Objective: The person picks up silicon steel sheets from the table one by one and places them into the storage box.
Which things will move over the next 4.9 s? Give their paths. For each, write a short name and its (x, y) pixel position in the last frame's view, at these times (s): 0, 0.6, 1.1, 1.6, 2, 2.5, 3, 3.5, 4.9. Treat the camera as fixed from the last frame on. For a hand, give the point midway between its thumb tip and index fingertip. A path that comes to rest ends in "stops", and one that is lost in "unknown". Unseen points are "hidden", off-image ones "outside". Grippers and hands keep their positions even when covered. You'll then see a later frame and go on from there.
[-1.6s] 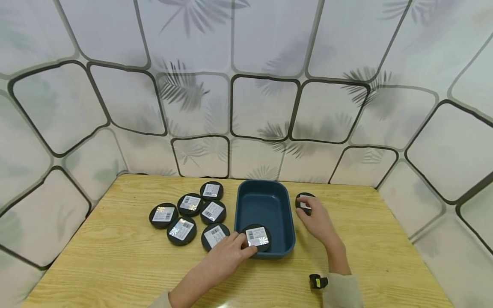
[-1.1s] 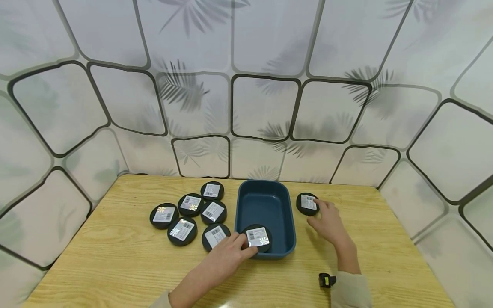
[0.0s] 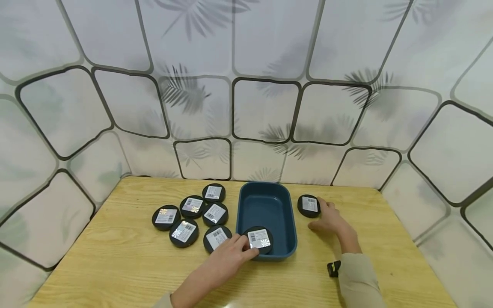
black round steel disc with white label: (309, 205) (308, 204) (309, 205) (309, 206) (308, 210) (307, 217) (306, 224) (306, 229) (306, 223)
right hand: (313, 210) (309, 201) (309, 207) (308, 211) (307, 216) (307, 224) (306, 231) (306, 234) (305, 223)

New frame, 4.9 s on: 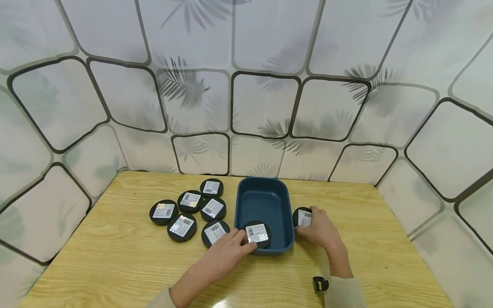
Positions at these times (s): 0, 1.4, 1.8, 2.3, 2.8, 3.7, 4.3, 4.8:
black round steel disc with white label: (304, 218) (301, 214) (298, 213) (294, 215) (292, 216) (282, 219) (276, 219) (271, 221)
right hand: (303, 218) (298, 211) (295, 212) (292, 213) (289, 215) (279, 217) (272, 218) (269, 220)

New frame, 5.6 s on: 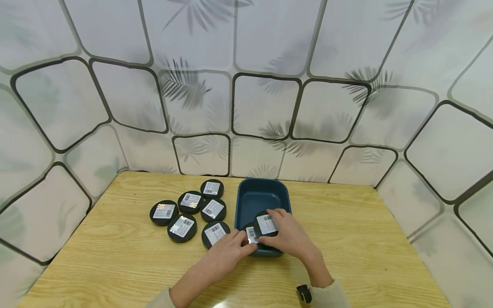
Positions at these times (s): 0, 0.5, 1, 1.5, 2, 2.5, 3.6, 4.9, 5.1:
black round steel disc with white label: (267, 224) (264, 224) (262, 224) (258, 226) stops

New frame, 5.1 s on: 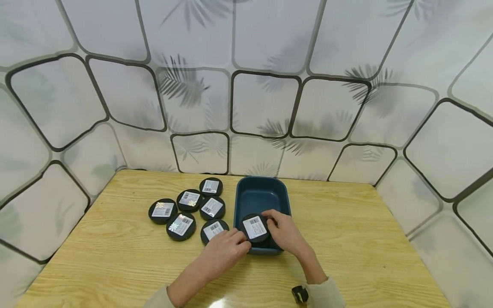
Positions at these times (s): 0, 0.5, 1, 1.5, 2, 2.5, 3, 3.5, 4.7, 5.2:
left hand: (247, 248) (248, 248) (247, 248) (247, 248) (247, 249) (247, 248) (247, 249) (247, 249) (217, 218) (193, 210)
right hand: (264, 217) (265, 218) (263, 219) (263, 221) (266, 221) (275, 223) (281, 245) (278, 254) stops

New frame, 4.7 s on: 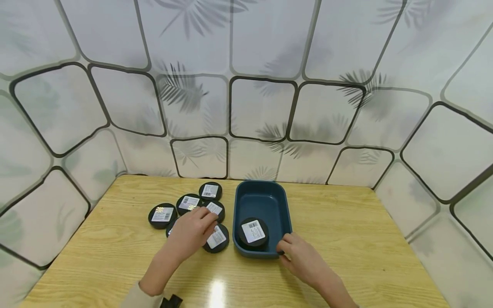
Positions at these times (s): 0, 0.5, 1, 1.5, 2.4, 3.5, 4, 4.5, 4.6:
black round steel disc with white label: (170, 231) (170, 231) (183, 230) (183, 229) (183, 230) (183, 229) (181, 231) stops
left hand: (217, 221) (192, 213) (187, 227) (188, 229) (186, 229) (187, 231) (187, 234) stops

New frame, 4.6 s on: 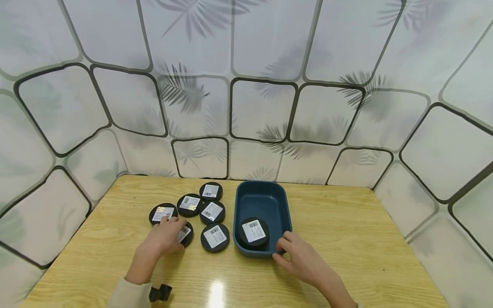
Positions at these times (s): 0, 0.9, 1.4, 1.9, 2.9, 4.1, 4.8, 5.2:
black round steel disc with white label: (182, 234) (183, 233) (184, 233) (184, 234) (182, 231) (206, 212) (228, 198) (242, 189)
left hand: (185, 237) (188, 232) (186, 231) (186, 231) (186, 227) (210, 208) (232, 193) (246, 186)

